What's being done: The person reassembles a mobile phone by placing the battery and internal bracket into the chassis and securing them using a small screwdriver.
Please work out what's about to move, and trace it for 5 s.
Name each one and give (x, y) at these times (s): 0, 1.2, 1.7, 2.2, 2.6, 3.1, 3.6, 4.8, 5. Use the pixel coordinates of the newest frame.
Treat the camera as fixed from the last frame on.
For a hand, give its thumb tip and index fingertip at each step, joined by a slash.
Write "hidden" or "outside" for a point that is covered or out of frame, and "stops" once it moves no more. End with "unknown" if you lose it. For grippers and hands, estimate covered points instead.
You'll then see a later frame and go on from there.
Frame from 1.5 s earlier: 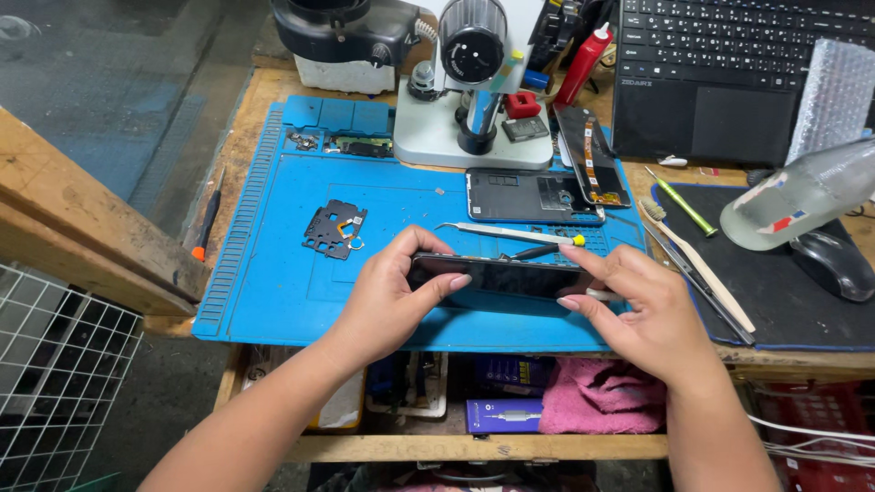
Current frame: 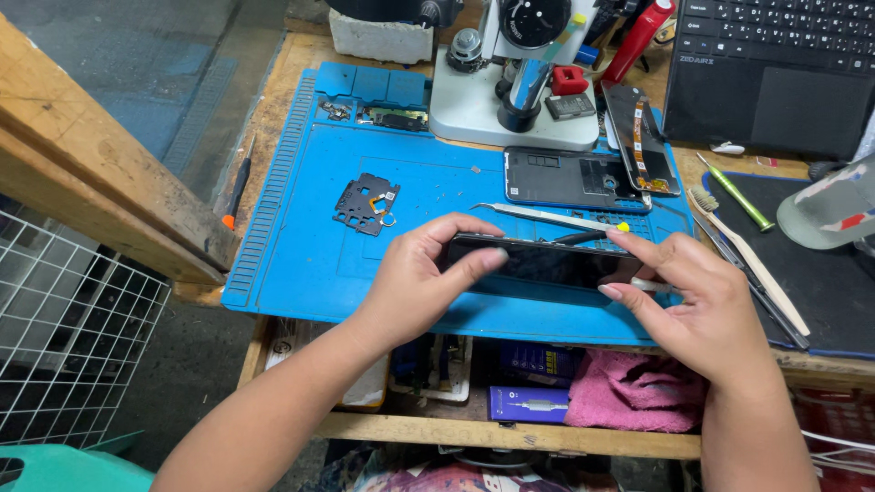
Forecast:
opened smartphone with exposed battery: (536, 261) (542, 285) (541, 285) (536, 286) (529, 286) (528, 286) (526, 287) (538, 277) (541, 268)
left hand: (495, 259)/(498, 236) (498, 300)/(485, 282) (499, 300)/(484, 282) (490, 301)/(484, 282) (487, 301)/(479, 285) (484, 302)/(476, 285) (485, 302)/(476, 286) (495, 290)/(489, 263) (487, 263)/(484, 244)
right hand: (611, 295)/(615, 233) (616, 311)/(616, 252) (618, 313)/(613, 255) (618, 312)/(611, 257) (616, 310)/(612, 257) (620, 309)/(612, 259) (617, 310)/(611, 261) (613, 308)/(610, 252) (608, 300)/(614, 241)

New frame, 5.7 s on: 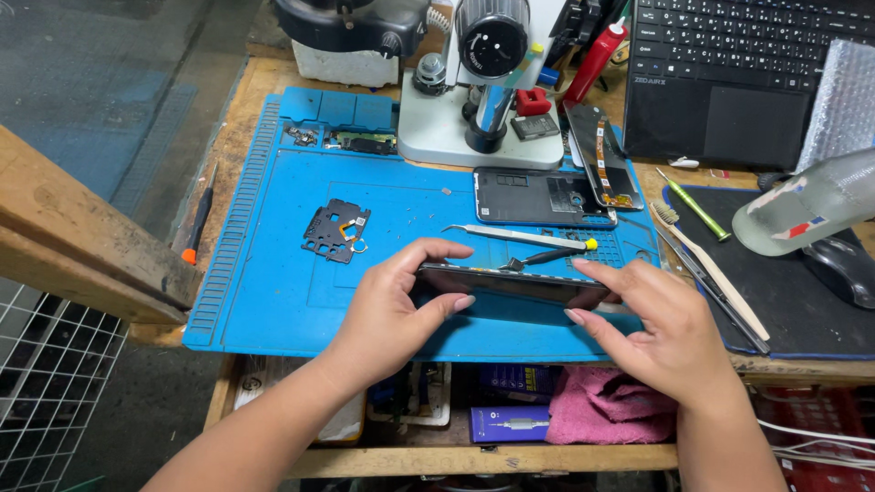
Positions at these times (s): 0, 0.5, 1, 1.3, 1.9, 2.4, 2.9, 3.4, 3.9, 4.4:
opened smartphone with exposed battery: (511, 284) (509, 288) (504, 278) (504, 281) (502, 281) (504, 292) (517, 297) (510, 297) (501, 319) (507, 339)
left hand: (468, 300)/(468, 259) (468, 295)/(462, 276) (464, 286)/(457, 276) (461, 277)/(459, 278) (446, 263)/(455, 280) (464, 283)/(460, 279) (463, 280)/(459, 285) (470, 302)/(461, 290) (473, 332)/(459, 318) (471, 341)/(463, 329)
right hand: (576, 318)/(580, 260) (519, 313)/(552, 272) (495, 313)/(510, 261) (478, 301)/(512, 273) (475, 294)/(510, 276) (550, 255)/(545, 244) (648, 233)/(658, 211) (614, 260)/(611, 240) (529, 340)/(536, 320) (528, 354)/(539, 342)

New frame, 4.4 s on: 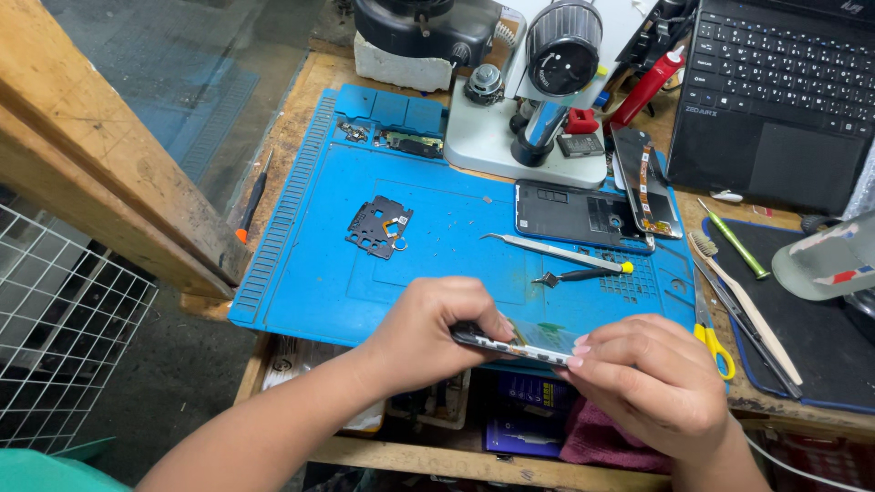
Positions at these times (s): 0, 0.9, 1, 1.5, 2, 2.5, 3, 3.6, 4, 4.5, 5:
opened smartphone with exposed battery: (540, 354) (550, 332) (550, 331) (550, 332) (546, 335) (540, 336) (539, 330) (545, 311) stops
left hand: (501, 352)/(495, 339) (495, 355)/(512, 335) (493, 349)/(512, 330) (498, 349)/(515, 330) (501, 358)/(514, 343) (492, 348)/(511, 337) (483, 337)/(508, 315) (496, 319)/(492, 297) stops
right hand: (560, 371)/(575, 360) (579, 357)/(575, 340) (580, 356)/(574, 338) (577, 355)/(575, 337) (575, 358)/(572, 339) (572, 364)/(571, 342) (581, 352)/(567, 334) (577, 332)/(581, 304) (572, 330)/(576, 306) (578, 335)/(564, 312) (578, 336)/(562, 311)

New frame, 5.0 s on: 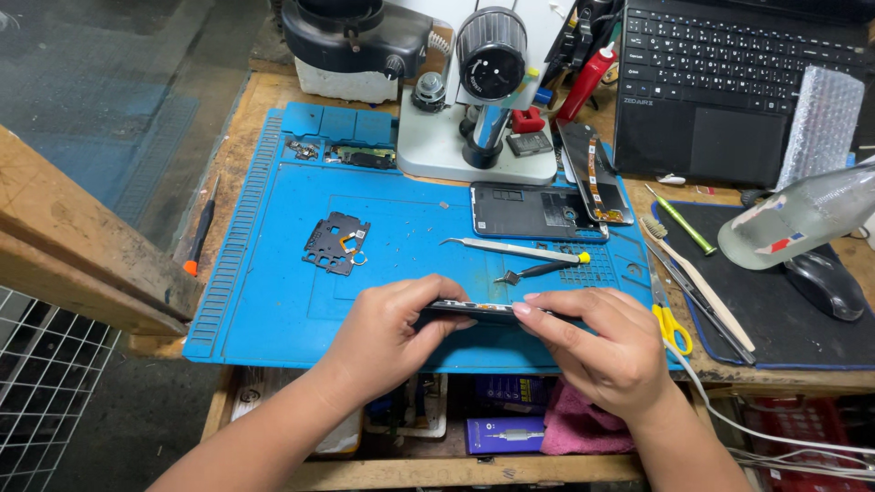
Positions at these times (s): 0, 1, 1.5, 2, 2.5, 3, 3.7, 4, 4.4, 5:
opened smartphone with exposed battery: (506, 312) (518, 318) (505, 315) (503, 320) (494, 319) stops
round fingerprint sensor with orange flex cable: (351, 249) (351, 249) (351, 249) (351, 249) (351, 249) (351, 249) (351, 249) (351, 249) (351, 249) (363, 234)
left hand: (461, 323)/(459, 301) (455, 325)/(466, 305) (455, 335)/(464, 325) (463, 368)/(467, 333) (431, 324)/(447, 287) (439, 374)/(434, 289) (453, 365)/(435, 286) (458, 364)/(435, 285) (461, 360)/(434, 293) (448, 362)/(434, 284)
right hand: (538, 329)/(519, 307) (601, 337)/(612, 320) (605, 345)/(574, 323) (604, 346)/(565, 327) (522, 355)/(503, 306) (459, 366)/(462, 280) (552, 241)/(552, 226) (483, 250)/(459, 225) (360, 265)/(344, 230) (371, 255)/(361, 226)

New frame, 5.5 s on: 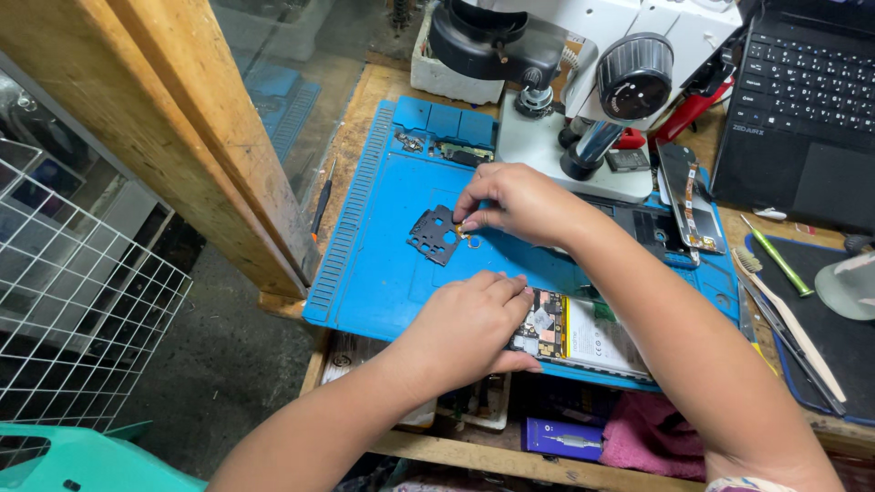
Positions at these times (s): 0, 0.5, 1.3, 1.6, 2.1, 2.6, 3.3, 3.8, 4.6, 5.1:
round fingerprint sensor with orange flex cable: (465, 234) (468, 240) (556, 308) (550, 320) (556, 319) (548, 309) stops
left hand: (531, 371)/(525, 293) (532, 371)/(526, 297) (527, 379)/(529, 297) (534, 380)/(538, 299) (536, 360)/(544, 313) (531, 373)/(550, 322) (532, 372)/(544, 325) (529, 372)/(543, 320) stops
right hand: (468, 232)/(464, 218) (465, 233)/(468, 223) (576, 296)/(573, 282) (569, 316)/(562, 303) (556, 311)/(556, 299) (558, 307)/(558, 295) (579, 303)/(576, 287) (593, 348)/(579, 326) (583, 335)/(565, 310) (583, 335)/(563, 306)

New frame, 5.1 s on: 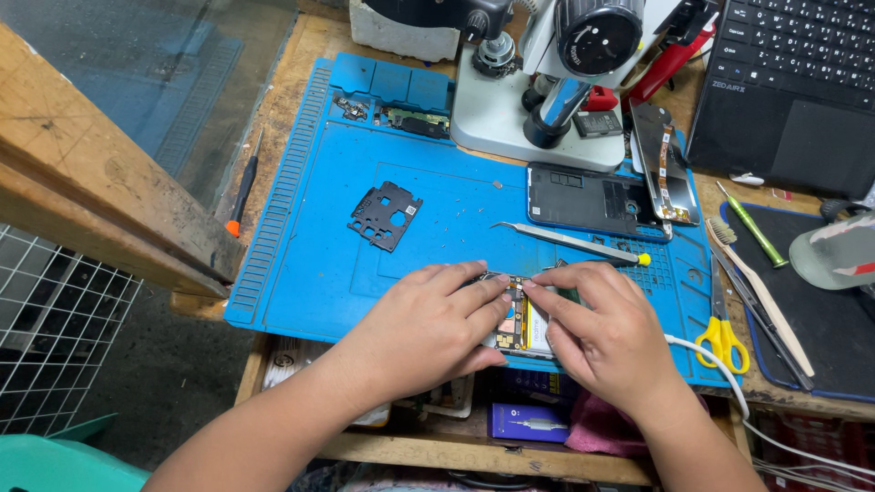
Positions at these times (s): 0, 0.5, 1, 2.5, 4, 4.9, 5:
left hand: (498, 362)/(503, 302) (500, 362)/(499, 295) (502, 362)/(500, 296) (503, 361)/(502, 286) stops

